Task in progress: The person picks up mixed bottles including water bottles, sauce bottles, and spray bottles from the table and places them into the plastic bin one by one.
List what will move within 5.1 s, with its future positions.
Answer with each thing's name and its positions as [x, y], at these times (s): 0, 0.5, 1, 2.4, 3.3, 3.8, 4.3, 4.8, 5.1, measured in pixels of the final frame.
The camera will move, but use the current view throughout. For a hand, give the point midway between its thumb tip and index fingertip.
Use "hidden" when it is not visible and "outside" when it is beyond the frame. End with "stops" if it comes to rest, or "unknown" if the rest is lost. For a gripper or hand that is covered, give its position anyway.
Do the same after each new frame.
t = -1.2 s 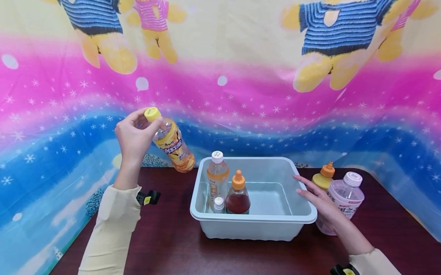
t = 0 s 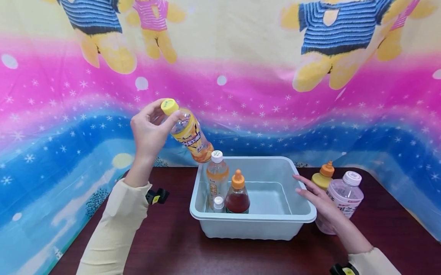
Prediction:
yellow-capped iced tea bottle: [191, 134] [198, 131] [206, 129] [230, 140] [237, 151] [238, 156] [239, 161] [239, 165] [239, 166]
left hand: [176, 105] [185, 104] [196, 104] [226, 115] [239, 124] [242, 129] [243, 137] [244, 143] [245, 147]

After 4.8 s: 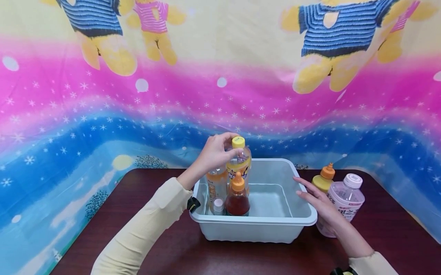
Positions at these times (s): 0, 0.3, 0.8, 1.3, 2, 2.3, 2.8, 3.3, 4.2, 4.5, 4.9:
left hand: [244, 144] [245, 149] [244, 152] [245, 154] [246, 158] [246, 160] [246, 162] [244, 156] [231, 145] [221, 145] [210, 147]
right hand: [299, 183] [299, 183] [300, 183] [299, 183] [299, 183] [299, 183] [299, 183] [299, 182] [302, 179] [302, 176] [305, 171]

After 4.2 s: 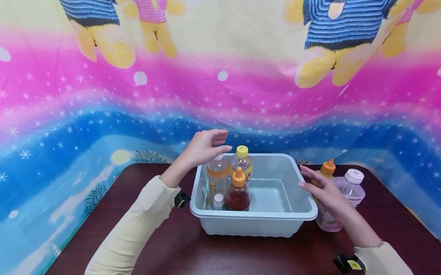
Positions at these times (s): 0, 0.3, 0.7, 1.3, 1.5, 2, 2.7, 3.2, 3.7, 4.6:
left hand: [232, 141] [222, 140] [211, 142] [198, 149] [196, 151] [195, 158] [198, 165] [202, 167] [204, 170] [204, 173]
right hand: [304, 174] [304, 172] [307, 167] [323, 158] [334, 154] [357, 152] [370, 161] [367, 172] [359, 177] [355, 176]

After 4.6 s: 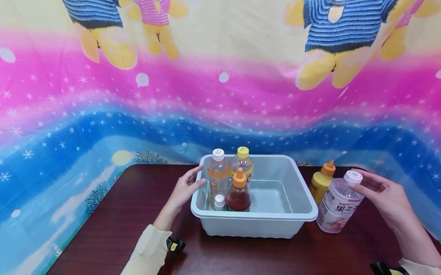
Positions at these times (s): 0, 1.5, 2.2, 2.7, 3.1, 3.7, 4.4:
large pink fruit tea bottle: [340, 203] [354, 180] [354, 170] [351, 164] [345, 161] [338, 159] [321, 161]
right hand: [355, 177] [378, 145] [378, 133] [379, 124] [376, 119] [372, 116] [351, 122]

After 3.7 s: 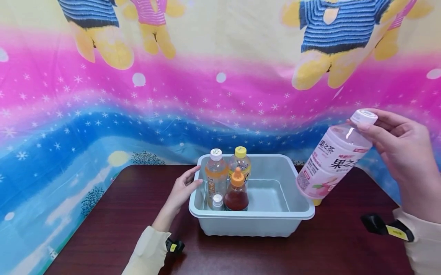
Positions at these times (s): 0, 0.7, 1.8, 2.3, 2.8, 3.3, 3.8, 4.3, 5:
large pink fruit tea bottle: [333, 158] [317, 160] [300, 171] [292, 178] [286, 183] [282, 187] [278, 190] [275, 192] [271, 195]
right hand: [367, 116] [346, 122] [321, 137] [311, 144] [303, 151] [295, 158] [288, 163] [283, 166] [277, 172]

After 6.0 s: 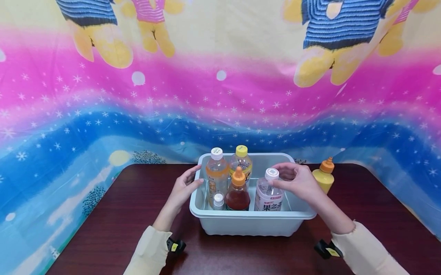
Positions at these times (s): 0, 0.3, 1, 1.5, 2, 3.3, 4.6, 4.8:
right hand: [272, 176] [273, 175] [282, 165] [297, 154] [312, 148] [336, 148] [332, 160] [331, 161]

